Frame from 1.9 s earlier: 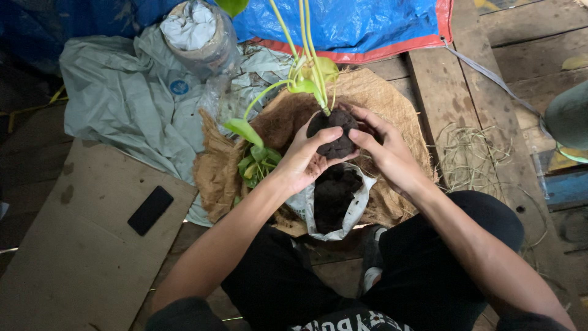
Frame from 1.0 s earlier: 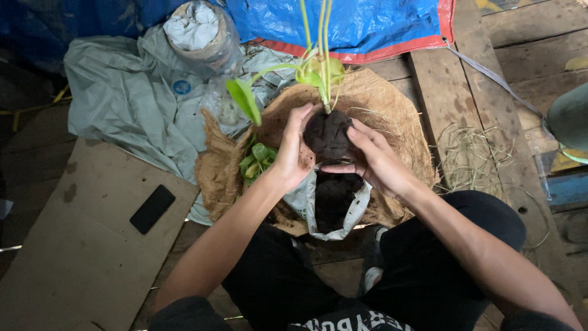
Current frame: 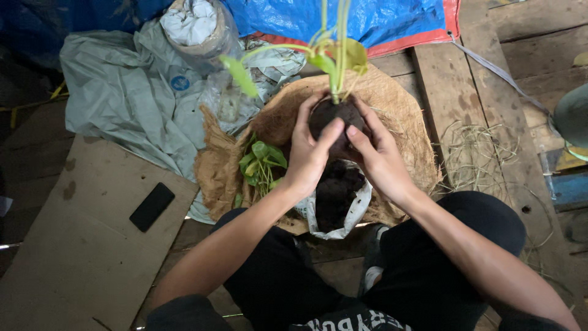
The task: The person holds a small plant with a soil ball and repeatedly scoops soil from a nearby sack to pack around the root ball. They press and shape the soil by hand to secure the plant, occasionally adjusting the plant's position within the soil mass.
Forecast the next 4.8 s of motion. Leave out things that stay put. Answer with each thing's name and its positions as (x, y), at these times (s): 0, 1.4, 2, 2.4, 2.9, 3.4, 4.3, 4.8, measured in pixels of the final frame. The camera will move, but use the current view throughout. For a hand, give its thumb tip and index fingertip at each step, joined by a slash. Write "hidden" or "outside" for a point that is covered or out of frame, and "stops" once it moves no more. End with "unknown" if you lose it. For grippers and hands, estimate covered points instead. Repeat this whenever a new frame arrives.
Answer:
left hand: (338, 124)/(329, 94) (335, 122)/(329, 106) (331, 120)/(332, 103) (334, 128)/(327, 99) (338, 126)/(330, 101) (340, 125)/(330, 101) (348, 128)/(323, 93) (351, 133)/(333, 102)
right hand: (351, 130)/(349, 101) (352, 128)/(343, 110) (347, 137)/(346, 107) (342, 138)/(346, 102) (346, 133)/(345, 103) (350, 128)/(345, 104) (360, 122)/(347, 101) (352, 134)/(351, 103)

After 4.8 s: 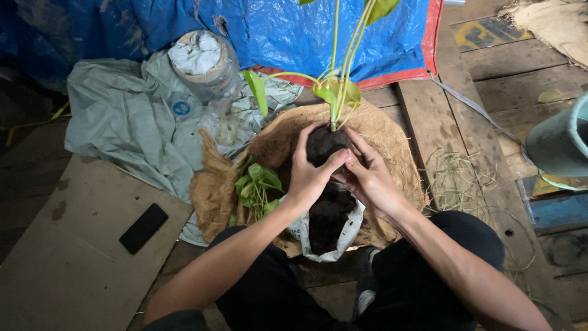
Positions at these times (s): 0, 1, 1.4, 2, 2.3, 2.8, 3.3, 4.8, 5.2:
leafy green plant with soil ball: (327, 143) (326, 143) (330, 142) (336, 134) (338, 131) (337, 136) (331, 138) (320, 155) (320, 162)
left hand: (345, 154)/(328, 126) (344, 154)/(323, 120) (335, 144)/(325, 117) (354, 144)/(327, 108) (361, 139)/(337, 111) (359, 141)/(335, 117) (349, 142)/(326, 121) (296, 141)/(313, 135) (299, 139)/(321, 127)
right hand: (346, 155)/(344, 128) (345, 152)/(341, 128) (347, 152)/(342, 129) (354, 145)/(350, 119) (362, 139)/(356, 115) (360, 143)/(354, 120) (352, 146)/(347, 124) (340, 152)/(328, 137) (333, 162)/(325, 145)

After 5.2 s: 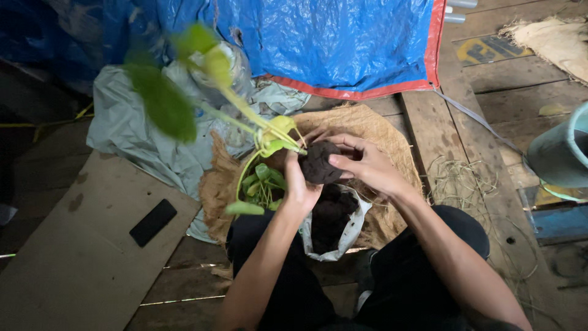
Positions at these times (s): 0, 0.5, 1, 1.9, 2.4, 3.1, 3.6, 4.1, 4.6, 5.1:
leafy green plant with soil ball: (319, 162) (323, 168) (316, 174) (310, 181) (315, 180) (310, 182) stops
left hand: (299, 140)/(321, 130) (307, 143)/(334, 146) (299, 154)/(325, 153) (290, 163)/(317, 160) (295, 162)/(321, 160) (289, 163)/(314, 162) (294, 161)/(319, 159) (292, 161)/(318, 159) (295, 161)/(319, 159) (290, 162)/(317, 159)
right hand: (331, 161)/(323, 146) (334, 172)/(325, 142) (344, 167)/(345, 160) (337, 193)/(334, 188) (335, 178)/(337, 176) (337, 164)/(340, 158) (351, 160)/(351, 156) (336, 191)/(335, 172) (337, 194)/(333, 186) (337, 194)/(338, 191)

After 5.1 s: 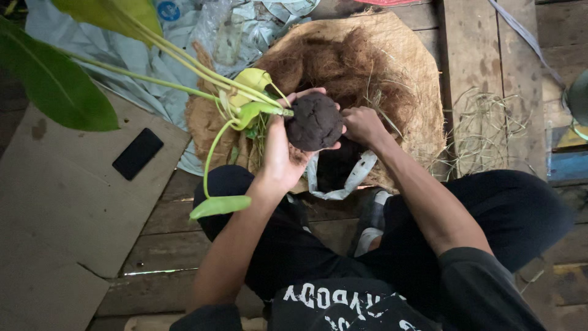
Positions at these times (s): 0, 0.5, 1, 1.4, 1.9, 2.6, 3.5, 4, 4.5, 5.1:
leafy green plant with soil ball: (312, 121) (311, 122) (314, 122) (321, 118) (322, 117) (319, 117) (332, 122) (336, 120) (333, 118) (329, 118)
small clump of dark soil: hidden hidden (359, 73) (382, 74) (363, 101) (379, 97) (370, 111) (372, 103) hidden hidden
left hand: (285, 97)/(323, 93) (287, 99)/(320, 93) (289, 98)/(322, 92) (297, 94)/(330, 89) (297, 95)/(327, 88) (293, 95)/(324, 88) (311, 95)/(342, 93) (310, 95)/(342, 91) (306, 94)/(336, 89) (299, 96)/(332, 91)
right hand: (342, 127)/(345, 124) (343, 129)/(341, 121) (339, 96)/(341, 77) (369, 93)/(355, 88) (373, 106)/(351, 95) (388, 101)/(368, 89) (381, 117)/(363, 99) (371, 116)/(359, 98) (368, 115)/(359, 95) (365, 121)/(354, 101)

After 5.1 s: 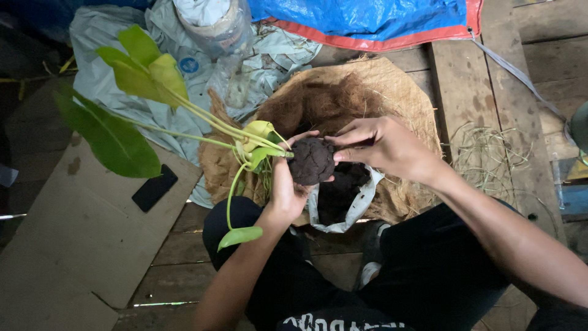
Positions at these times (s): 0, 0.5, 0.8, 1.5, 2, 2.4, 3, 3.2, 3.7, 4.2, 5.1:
left hand: (286, 139)/(315, 135) (277, 137)/(306, 131) (278, 138)/(305, 132) (277, 137)/(311, 132) (289, 139)/(323, 133) (290, 139)/(324, 134) (292, 139)/(324, 136) (288, 140)/(318, 133) (295, 141)/(319, 133) stops
right hand: (339, 163)/(330, 145) (331, 158)/(324, 141) (328, 162)/(320, 141) (334, 164)/(329, 138) (339, 172)/(332, 148) (347, 171)/(343, 145) (341, 175)/(336, 152) (344, 171)/(342, 145) (344, 168)/(339, 144) (342, 165)/(342, 143) (342, 166)/(342, 151)

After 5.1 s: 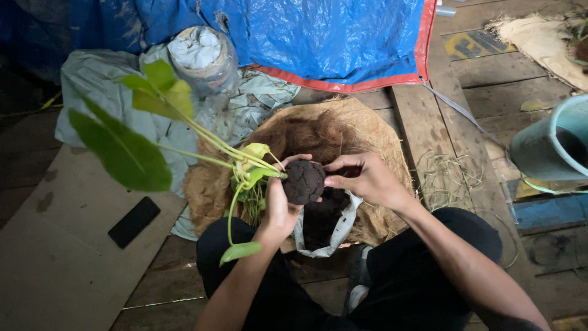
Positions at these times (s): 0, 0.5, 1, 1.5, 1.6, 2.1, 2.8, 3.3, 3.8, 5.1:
leafy green plant with soil ball: (302, 181) (296, 176) (292, 174) (297, 178) (299, 178) (301, 183) (307, 183) stops
left hand: (288, 165)/(307, 158) (269, 159)/(295, 152) (261, 160)/(289, 150) (271, 161)/(300, 150) (269, 160)/(300, 152) (278, 162)/(307, 155) (285, 162)/(313, 156) (285, 160)/(313, 154) (277, 160)/(304, 151) (287, 163)/(307, 155)
right hand: (327, 184)/(325, 172) (320, 177)/(314, 166) (324, 189)/(316, 163) (322, 197)/(312, 168) (325, 194)/(317, 164) (330, 192)/(319, 172) (331, 183)/(325, 163) (330, 183)/(322, 164) (328, 181)/(322, 158) (325, 183)/(323, 163)

